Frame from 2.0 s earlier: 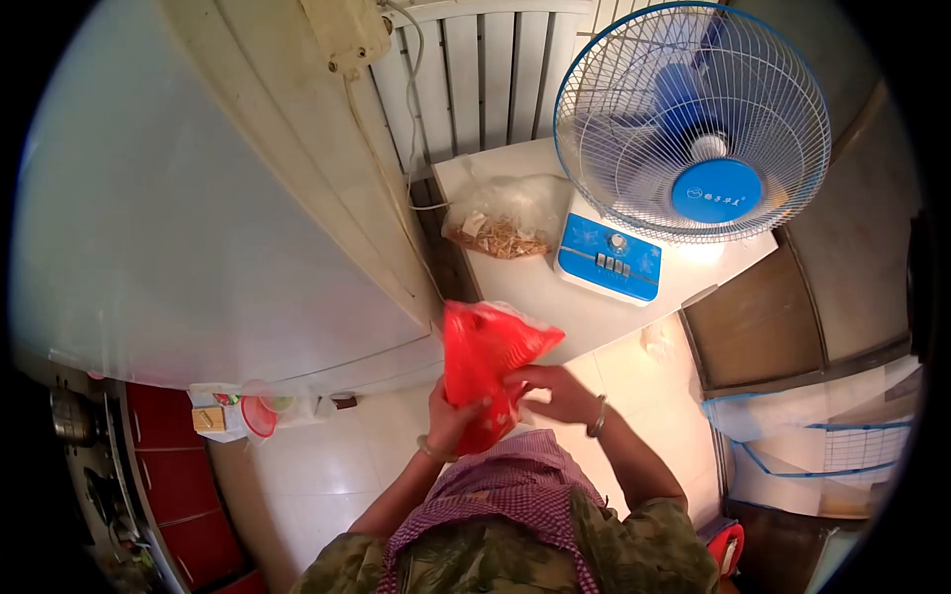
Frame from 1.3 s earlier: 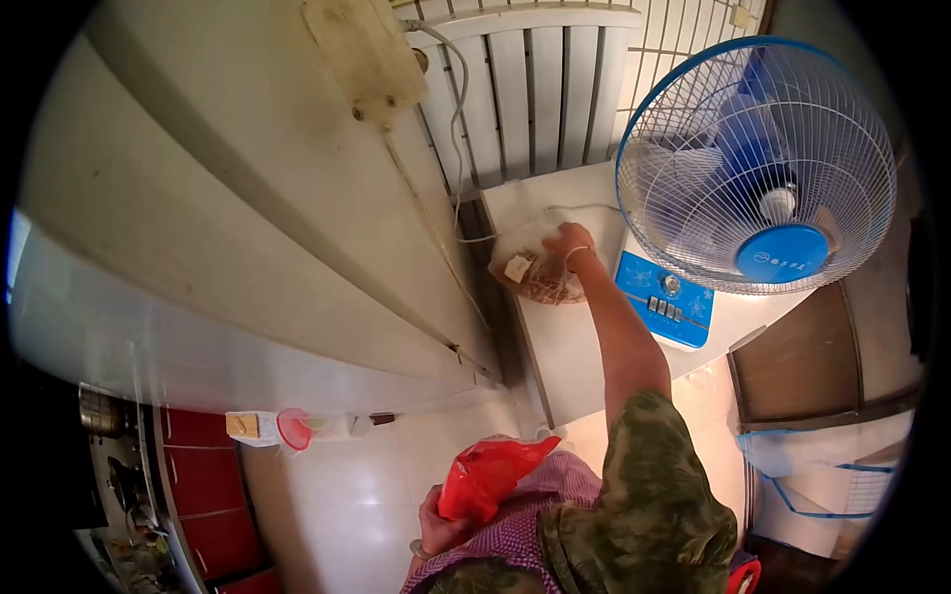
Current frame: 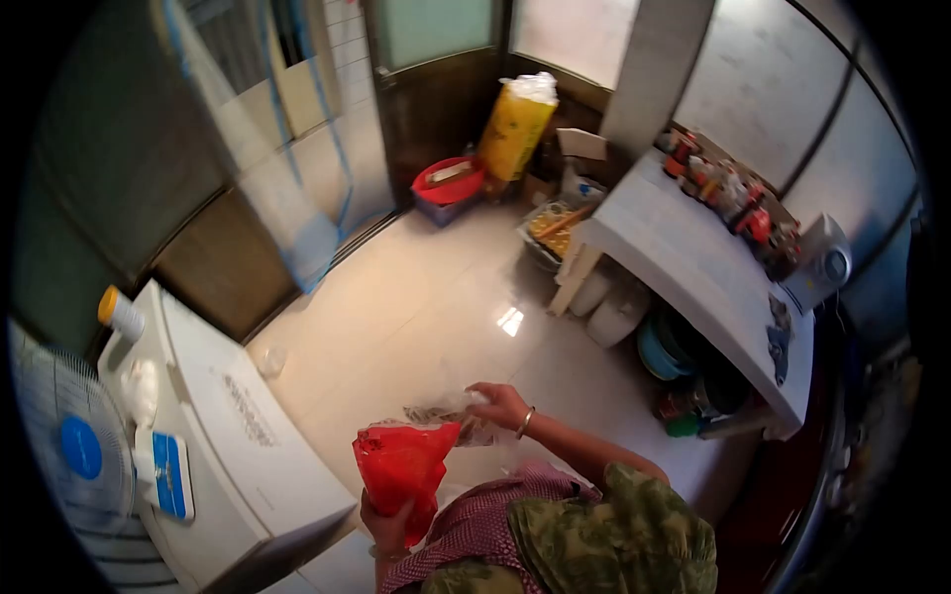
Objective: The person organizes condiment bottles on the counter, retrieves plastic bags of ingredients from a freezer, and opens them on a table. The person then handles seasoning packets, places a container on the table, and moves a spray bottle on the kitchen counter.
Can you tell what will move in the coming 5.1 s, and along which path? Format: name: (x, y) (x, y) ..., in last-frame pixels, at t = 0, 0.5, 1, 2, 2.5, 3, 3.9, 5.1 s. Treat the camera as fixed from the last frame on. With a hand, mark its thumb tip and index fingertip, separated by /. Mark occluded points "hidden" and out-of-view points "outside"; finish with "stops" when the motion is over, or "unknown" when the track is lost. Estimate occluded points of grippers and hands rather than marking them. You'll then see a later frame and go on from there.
red plastic food packet: (403, 469) (597, 390) (666, 276) (752, 223) (772, 238) (764, 250) (801, 229) (755, 187)
labeled clear bag of brown dried strips: (455, 422) (688, 376) (730, 358) (756, 260) (754, 270) stops
left hand: (414, 501)/(381, 481) (617, 417)/(596, 392) (682, 293)/(669, 277) (760, 230)/(752, 220) (770, 244)/(766, 234) (759, 247)/(757, 241) (699, 244)/(690, 219) (696, 242)/(684, 221)
right hand: (470, 408)/(471, 388) (695, 371)/(701, 364) (756, 339)/(755, 335) (778, 245)/(785, 236) (782, 236)/(779, 234) (773, 259)/(772, 252) (805, 230)/(806, 233) (769, 200)/(772, 201)

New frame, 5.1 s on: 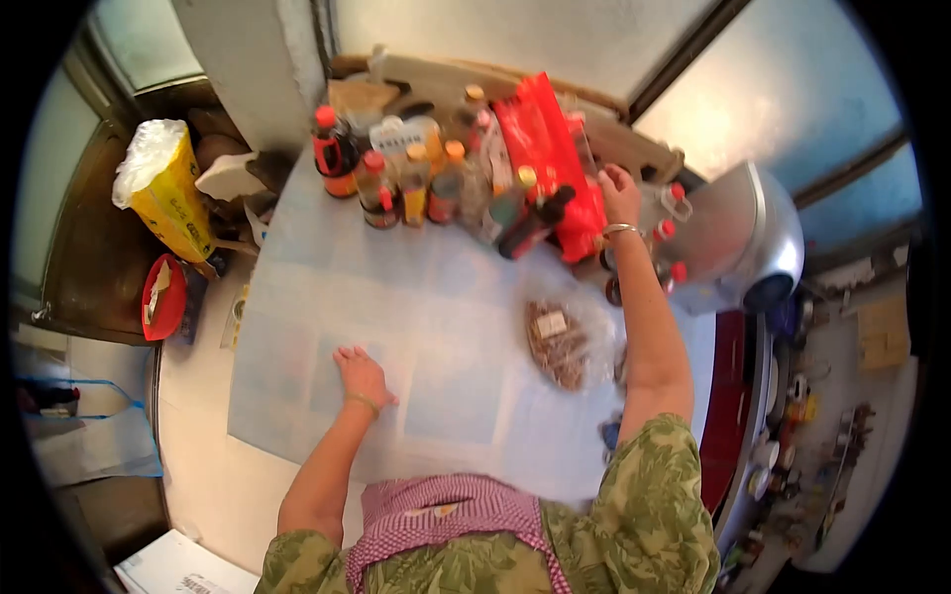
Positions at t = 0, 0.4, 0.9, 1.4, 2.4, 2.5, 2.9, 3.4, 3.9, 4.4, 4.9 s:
labeled clear bag of brown dried strips: (566, 339) (566, 339) (567, 303) (556, 291) (554, 311) (554, 311) hidden hidden hidden hidden hidden
left hand: (391, 399)/(360, 353) (395, 402)/(363, 353) (396, 405)/(364, 363) (393, 401)/(365, 362) (392, 495)/(388, 498) (384, 540)/(381, 537) outside outside outside outside outside
right hand: (596, 173)/(607, 166) (603, 342)/(626, 336) (592, 293)/(597, 282) (580, 309)/(600, 279) (503, 420)/(497, 401) (474, 446)/(469, 431) (346, 557)/(337, 554) outside (213, 585)/(209, 583) (179, 592)/(178, 588) unknown

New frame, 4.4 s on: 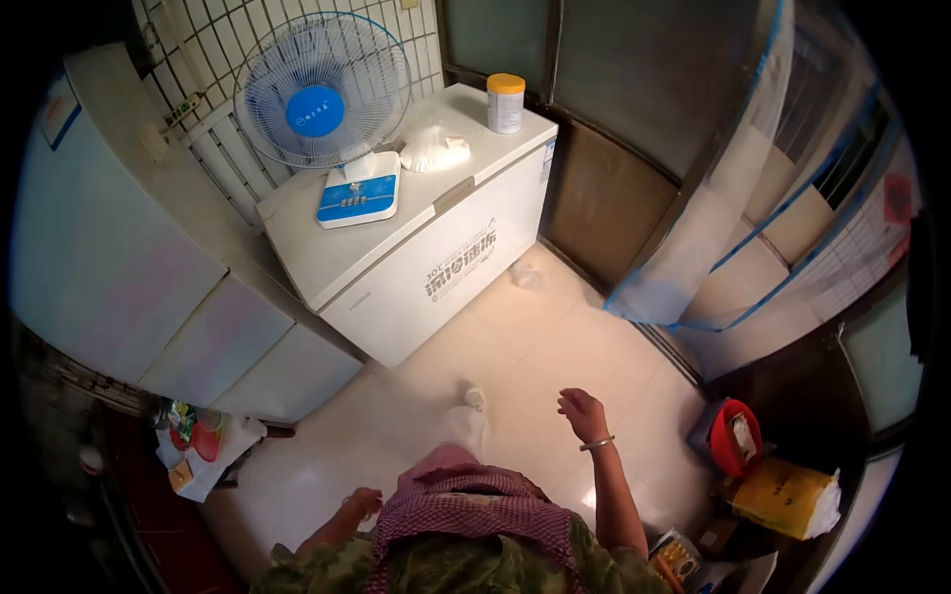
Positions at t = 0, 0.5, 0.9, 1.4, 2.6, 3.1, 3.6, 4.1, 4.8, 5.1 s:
clear bag with brown bark-like sticks: hidden hidden hidden (391, 73) (391, 73) (373, 111) (397, 89) (424, 68) (411, 97) (397, 106)
large clear bag with dark spice pieces: hidden hidden (412, 115) (412, 115) (405, 109) (435, 89) (440, 87) (433, 88) (447, 73) (438, 82)
left hand: (385, 490)/(387, 496) (422, 321)/(423, 325) (431, 196)/(435, 199) (434, 158)/(433, 162) (429, 146)/(407, 150) (377, 131)/(361, 141) (372, 120)/(377, 116) (408, 121)/(413, 120) (412, 177)/(407, 184) (424, 174)/(421, 179)
right hand: (563, 404)/(565, 396) (502, 236)/(501, 230) (448, 132)/(446, 121) (445, 120)/(443, 111) (415, 98)/(412, 101) (448, 82)/(444, 86) (454, 82)/(451, 85) (450, 91)/(448, 91) (458, 52)/(450, 54) (450, 52)/(441, 57)

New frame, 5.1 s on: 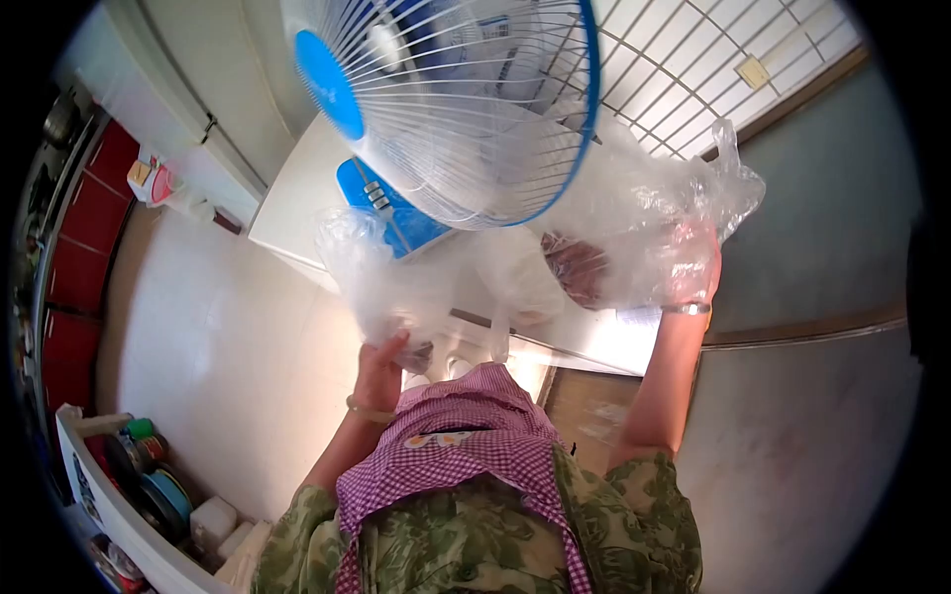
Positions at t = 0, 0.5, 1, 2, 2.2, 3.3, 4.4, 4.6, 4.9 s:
clear bag with brown bark-like sticks: (386, 297) (370, 319) (316, 453) (222, 576) (213, 576) outside outside stops
large clear bag with dark spice pieces: (632, 230) (522, 306) (432, 386) (186, 456) (164, 459) (105, 532) hidden hidden hidden
left hand: (406, 335)/(412, 322) (450, 366)/(459, 341) (386, 461)/(369, 428) (237, 578)/(238, 569) (226, 575)/(229, 571) outside (127, 574)/(136, 579) unknown
right hand: (706, 222)/(687, 207) (601, 286)/(576, 276) (498, 338)/(473, 349) (174, 442)/(178, 440) (151, 448)/(155, 447) (99, 527)/(99, 526) unknown

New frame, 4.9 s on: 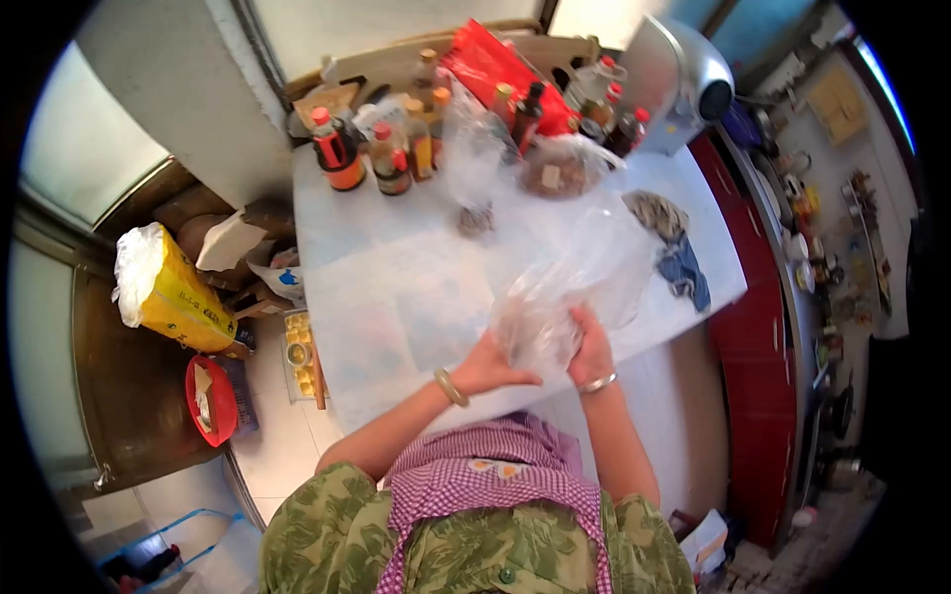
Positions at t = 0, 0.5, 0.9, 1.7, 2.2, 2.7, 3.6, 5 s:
large clear bag with dark spice pieces: (562, 300) (511, 297) (501, 292) (474, 302) (443, 303) (447, 302) (466, 325) (508, 315)
left hand: (535, 365)/(531, 312) (458, 315)/(458, 300) (445, 336)/(434, 294) (384, 277)/(384, 286) (394, 290)/(402, 296) (391, 295)/(403, 299) (387, 303)/(396, 296) (496, 326)/(491, 318)
right hand: (569, 315)/(565, 301) (573, 300)/(570, 289) (553, 313)/(550, 295) (599, 327)/(595, 312) (482, 344)/(476, 335) (452, 322)/(437, 305) (467, 322)/(473, 319) (554, 333)/(557, 309)

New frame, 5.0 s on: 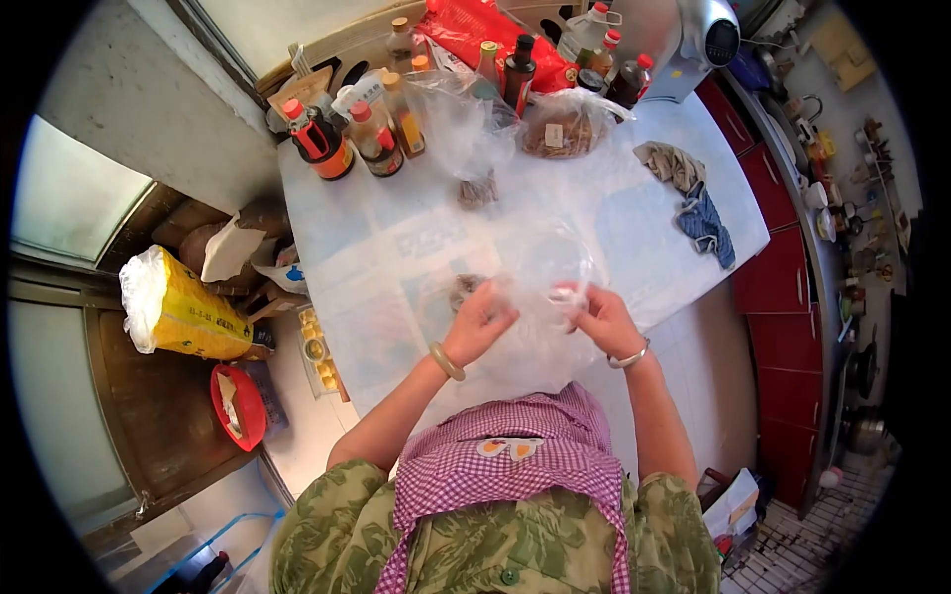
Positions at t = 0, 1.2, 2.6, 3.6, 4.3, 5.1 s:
large clear bag with dark spice pieces: (520, 297) (442, 301) (444, 321) (404, 294) (284, 42) hidden
left hand: (508, 311)/(502, 302) (456, 324)/(464, 320) (428, 315)/(444, 306) (397, 303)/(385, 286) (275, 53)/(255, 45) (352, 109)/(341, 107)
right hand: (572, 313)/(574, 284) (480, 342)/(489, 270) (438, 326)/(443, 287) (422, 303)/(416, 280) (517, 254)/(529, 259) (524, 248)/(531, 253)

